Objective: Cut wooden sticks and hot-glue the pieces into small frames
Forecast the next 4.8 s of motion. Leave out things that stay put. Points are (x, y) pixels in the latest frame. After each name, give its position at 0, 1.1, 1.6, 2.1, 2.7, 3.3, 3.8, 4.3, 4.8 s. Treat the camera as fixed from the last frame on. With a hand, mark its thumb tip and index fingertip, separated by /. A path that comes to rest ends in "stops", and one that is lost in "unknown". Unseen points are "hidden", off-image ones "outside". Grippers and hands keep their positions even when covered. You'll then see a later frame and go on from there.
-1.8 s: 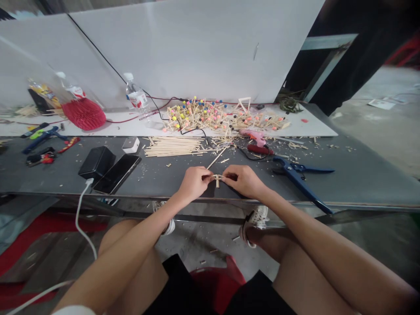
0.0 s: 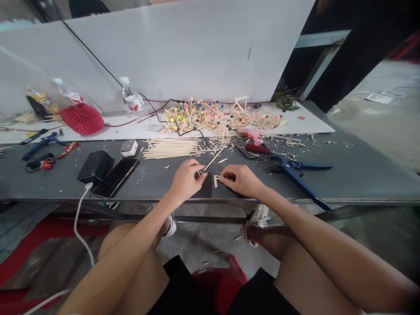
small glued wooden stick frame: (217, 179) (219, 167) (223, 165) (221, 165) (220, 165) stops
short wooden stick piece: (201, 172) (211, 165) (216, 161) (214, 162) (214, 164) (213, 165) (214, 169) stops
left hand: (205, 173)/(206, 168) (222, 178)/(218, 168) (226, 177)/(222, 162) (225, 175)/(222, 159) (224, 177)/(222, 160) (224, 178)/(222, 162) (225, 180)/(223, 164) stops
right hand: (222, 179)/(222, 180) (226, 167)/(225, 164) (228, 163)/(228, 161) (226, 164)/(225, 161) (224, 164)/(224, 165) stops

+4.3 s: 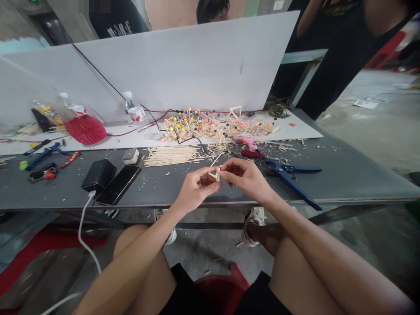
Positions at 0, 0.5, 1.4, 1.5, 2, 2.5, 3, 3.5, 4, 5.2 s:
left hand: (222, 185)/(221, 170) (223, 185)/(222, 172) (223, 187)/(222, 170) (223, 186)/(222, 170) (221, 181)/(217, 168) (220, 179)/(216, 165) (219, 180)/(216, 166) (219, 179)/(218, 166) (219, 180)/(217, 166) (217, 176)/(212, 166)
right hand: (220, 173)/(222, 174) (221, 172)/(222, 173) (218, 172)/(221, 175) (218, 173)/(221, 176) (215, 176)/(215, 178) (218, 172)/(219, 174) (218, 172)/(217, 165) (219, 171)/(217, 170) (219, 172)/(218, 170) (249, 150)/(248, 148)

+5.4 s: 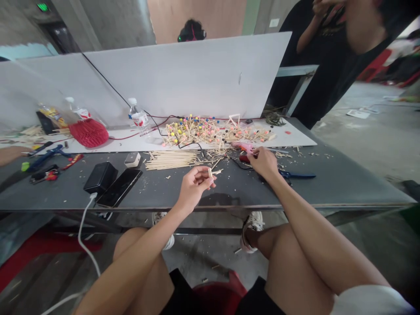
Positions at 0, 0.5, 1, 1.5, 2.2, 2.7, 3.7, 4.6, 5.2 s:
small glued wooden stick frame: (211, 173) (210, 171) (211, 174) (209, 175) (212, 176) (212, 175) (200, 170) (187, 168) (209, 162)
pink hot glue gun: (243, 146) (243, 146) (243, 146) (243, 146) (243, 146) (243, 146) (242, 145) (251, 136) (259, 126)
left hand: (215, 178)/(210, 171) (213, 176)/(210, 167) (214, 176)/(212, 170) (211, 173)/(211, 169) (214, 174)/(214, 171) (214, 172)/(214, 171) (203, 169)/(202, 166) (188, 169)/(188, 169) (208, 164)/(208, 162)
right hand: (250, 154)/(254, 152) (220, 174)/(217, 166) (218, 174)/(215, 174) (212, 171)/(214, 177) (211, 171)/(213, 179) (213, 172)/(214, 179) (243, 150)/(246, 151) unknown

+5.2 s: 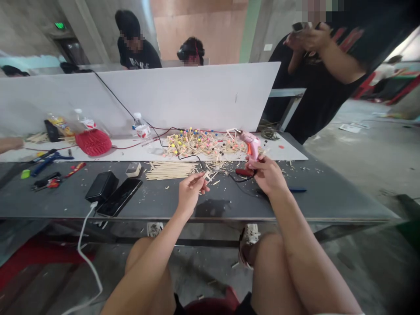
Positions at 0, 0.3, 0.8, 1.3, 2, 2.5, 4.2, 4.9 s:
pink hot glue gun: (251, 145) (243, 154) (246, 159) (234, 177) (231, 180) (231, 179) (252, 164) (249, 155)
left hand: (205, 177)/(205, 175) (207, 177)/(207, 174) (204, 178)/(204, 178) (201, 179)/(201, 178) (202, 178)/(202, 179) (202, 179)/(202, 179) (203, 180)/(202, 177) (202, 180)/(200, 183)
right hand: (249, 163)/(260, 161) (240, 167)/(248, 163) (237, 170)/(236, 172) (227, 184)/(227, 181) (229, 187)/(228, 186) (229, 187)/(228, 186) (240, 168)/(245, 170) (244, 159)/(246, 163)

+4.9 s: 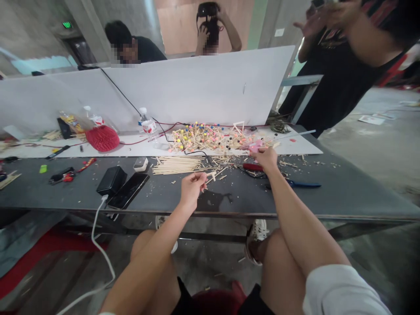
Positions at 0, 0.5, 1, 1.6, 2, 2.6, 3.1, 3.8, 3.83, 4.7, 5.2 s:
small glued wooden stick frame: (213, 175) (216, 168) (214, 174) (220, 196) stops
short wooden stick piece: hidden (199, 179) (208, 181) (204, 188) (207, 192) (214, 193) (216, 192) stops
pink hot glue gun: (258, 149) (251, 155) stops
left hand: (209, 174)/(207, 177) (201, 171)/(199, 178) (206, 176)/(208, 182) (205, 191)/(207, 189) (207, 190)/(206, 191) (212, 192)/(212, 192) (213, 194)/(213, 196) stops
right hand: (252, 153)/(255, 157) (222, 166)/(221, 164) (218, 177)/(219, 178) (223, 195)/(223, 194) (225, 195)/(223, 195) (225, 195)/(224, 195) (226, 194)/(225, 195) (225, 194)/(225, 196) (225, 194)/(225, 196) (224, 198)/(222, 193) (222, 201)/(221, 194)

